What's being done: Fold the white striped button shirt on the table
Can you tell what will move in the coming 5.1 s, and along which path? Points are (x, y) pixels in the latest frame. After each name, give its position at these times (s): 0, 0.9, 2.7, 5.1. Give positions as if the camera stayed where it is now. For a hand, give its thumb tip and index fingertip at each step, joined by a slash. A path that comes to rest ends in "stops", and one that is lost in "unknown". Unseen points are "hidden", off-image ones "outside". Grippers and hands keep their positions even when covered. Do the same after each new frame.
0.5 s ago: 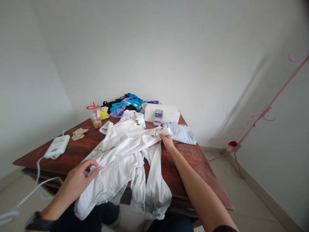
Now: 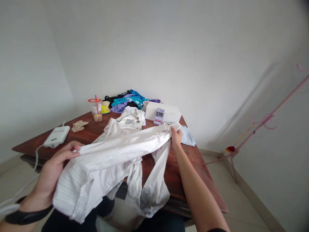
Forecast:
white striped button shirt: (121, 158) hidden (149, 184) (145, 167)
left hand: (79, 151)/(79, 151) (136, 132)/(132, 133) (135, 154)/(147, 150) unknown

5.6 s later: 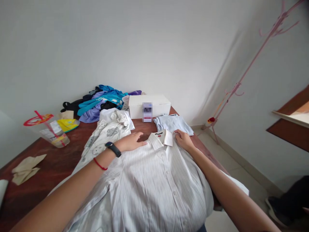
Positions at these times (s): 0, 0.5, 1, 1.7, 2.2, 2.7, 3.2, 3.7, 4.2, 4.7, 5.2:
white striped button shirt: (152, 180) (158, 180) (156, 172) (155, 177) (157, 181) (155, 191) (153, 198) (150, 201) (147, 203) (145, 207) (145, 213)
left hand: (148, 144)/(145, 136) (158, 136)/(155, 135) (151, 126)/(147, 126) (123, 145)/(125, 136) (155, 173)/(161, 170) (154, 170)/(156, 174) (153, 170)/(155, 171) (154, 174)/(158, 167) (159, 175)/(156, 169) (156, 171)/(161, 164) (145, 175)/(155, 172)
right hand: (176, 135)/(173, 133) (171, 136)/(174, 135) (173, 127)/(174, 128) (197, 151)/(192, 138) (224, 177)/(225, 173) (227, 177)/(233, 184) unknown

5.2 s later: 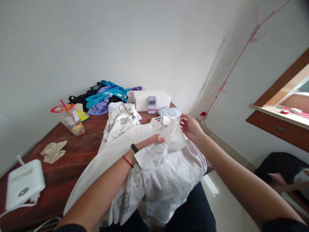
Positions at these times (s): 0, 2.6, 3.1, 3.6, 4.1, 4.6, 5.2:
white striped button shirt: (167, 166) (166, 159) (166, 160) (167, 160) (167, 159) (165, 157) (167, 153)
left hand: (166, 140)/(170, 140) (146, 129)/(146, 124) (151, 143)/(151, 132) (142, 140)/(147, 133) (142, 140)/(146, 132) (142, 143)/(147, 131) (155, 137)/(155, 133)

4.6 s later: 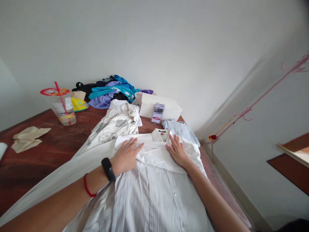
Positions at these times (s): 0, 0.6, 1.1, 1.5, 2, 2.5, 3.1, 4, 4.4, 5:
white striped button shirt: (155, 186) (159, 185) (159, 187) (159, 188) (159, 187) (162, 188) (160, 187) (158, 187) (160, 191) (160, 190)
left hand: (132, 158)/(143, 144) (149, 157)/(152, 150) (152, 164)/(154, 155) (153, 162)/(154, 157) (152, 161)/(154, 156) (151, 165)/(154, 156) (147, 164)/(154, 156) (122, 158)/(141, 147) (121, 148)/(136, 142) (126, 172)/(138, 152)

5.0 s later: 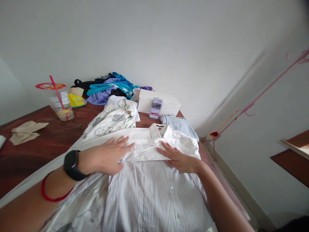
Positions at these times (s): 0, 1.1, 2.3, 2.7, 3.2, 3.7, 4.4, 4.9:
white striped button shirt: (155, 181) (151, 176) (154, 177) (155, 181) stops
left hand: (121, 163)/(134, 145) (136, 140)/(136, 137) (136, 141)/(135, 137) (136, 141)/(136, 139) (138, 142)/(137, 138) (144, 161)/(147, 145) (144, 163)/(147, 145) (144, 167)/(145, 143)
right hand: (166, 162)/(157, 149) (183, 138)/(185, 140) unknown

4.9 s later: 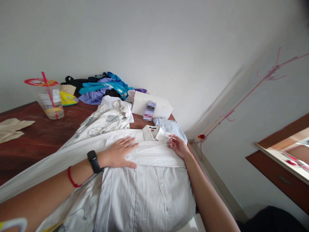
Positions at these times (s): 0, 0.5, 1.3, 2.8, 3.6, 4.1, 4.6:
white striped button shirt: (146, 182) (147, 182) (146, 182) (149, 182) (143, 183) (149, 187) (149, 187)
left hand: (136, 167)/(138, 144) (133, 150)/(138, 143) (136, 165)/(137, 143) (126, 190)/(131, 165) (43, 219)/(66, 194) (63, 188)/(85, 176) (61, 178)/(63, 180)
right hand: (173, 136)/(171, 137) (174, 135)/(172, 138) (173, 135)/(172, 137) (164, 139)/(165, 143) stops

